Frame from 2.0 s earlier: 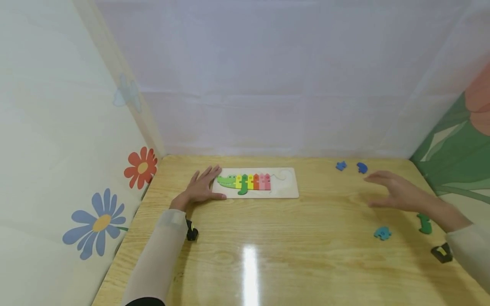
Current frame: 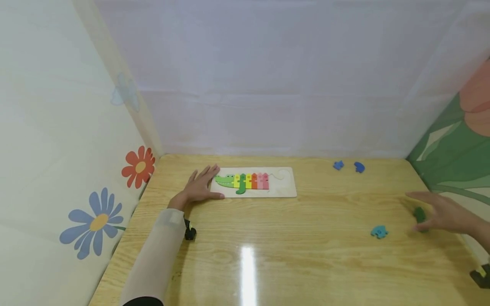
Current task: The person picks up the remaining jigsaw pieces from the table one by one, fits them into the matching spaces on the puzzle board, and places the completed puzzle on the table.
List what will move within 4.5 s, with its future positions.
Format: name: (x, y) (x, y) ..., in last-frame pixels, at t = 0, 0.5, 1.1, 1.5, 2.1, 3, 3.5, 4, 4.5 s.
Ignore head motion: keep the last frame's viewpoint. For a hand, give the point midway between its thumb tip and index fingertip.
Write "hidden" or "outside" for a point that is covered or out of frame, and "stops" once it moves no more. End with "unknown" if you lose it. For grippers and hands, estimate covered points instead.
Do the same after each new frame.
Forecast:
dark green puzzle piece: (420, 218) (420, 218) (420, 218) (421, 219) (421, 218) (420, 216) (418, 211) (411, 204) (400, 199)
right hand: (402, 212) (407, 219) (410, 221) (409, 221) (408, 221) (408, 219) (405, 213) (397, 206) (387, 200)

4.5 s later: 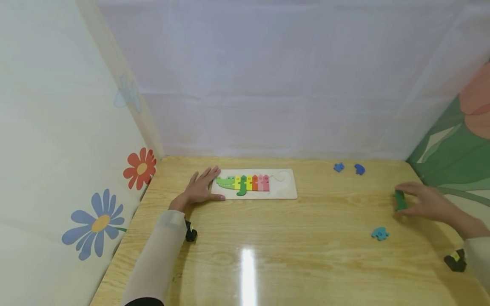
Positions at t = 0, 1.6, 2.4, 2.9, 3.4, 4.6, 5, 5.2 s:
dark green puzzle piece: (400, 201) (374, 193) (359, 191) (351, 190) (343, 189) (322, 186) (315, 184) (313, 183)
right hand: (387, 202) (361, 194) (347, 191) (339, 190) (331, 189) (310, 185) (304, 184) (301, 183)

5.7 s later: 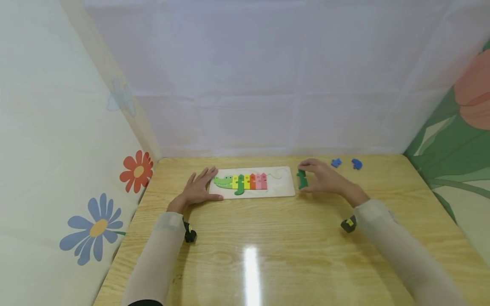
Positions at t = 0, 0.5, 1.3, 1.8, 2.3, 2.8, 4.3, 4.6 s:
dark green puzzle piece: (302, 179) (294, 181) (284, 181) (278, 183) (275, 183) (272, 183) stops
right hand: (292, 180) (283, 181) (272, 181) (267, 183) (264, 184) (261, 184) stops

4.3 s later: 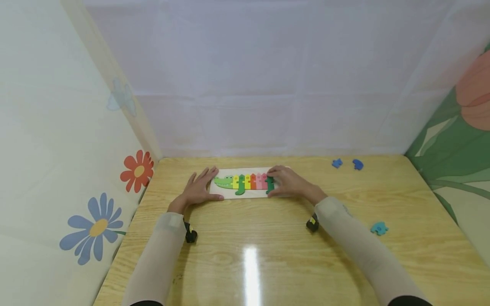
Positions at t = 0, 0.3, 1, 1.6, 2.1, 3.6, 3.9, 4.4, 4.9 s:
right hand: (259, 185) (259, 185) (259, 184) (258, 184) (259, 184) (287, 174) (294, 173) (304, 171) (313, 169)

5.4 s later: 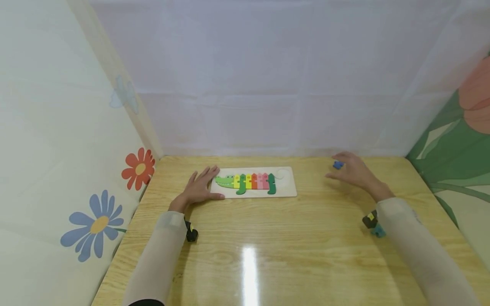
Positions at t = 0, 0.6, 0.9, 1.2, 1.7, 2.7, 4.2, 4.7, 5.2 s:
medium blue puzzle piece: (338, 165) (338, 165) (338, 165) (338, 165) (338, 165) (336, 167) (333, 169) (332, 172) (328, 174)

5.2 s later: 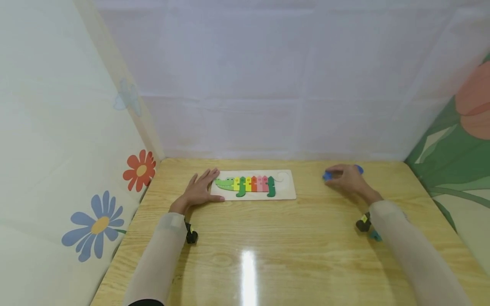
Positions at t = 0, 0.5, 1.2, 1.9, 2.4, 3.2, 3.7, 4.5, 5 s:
medium blue puzzle piece: (327, 177) (325, 177) (317, 180) (303, 182) (291, 183) (282, 182) (280, 183) stops
right hand: (318, 177) (316, 178) (307, 180) (293, 183) (281, 184) (272, 184) (270, 184) stops

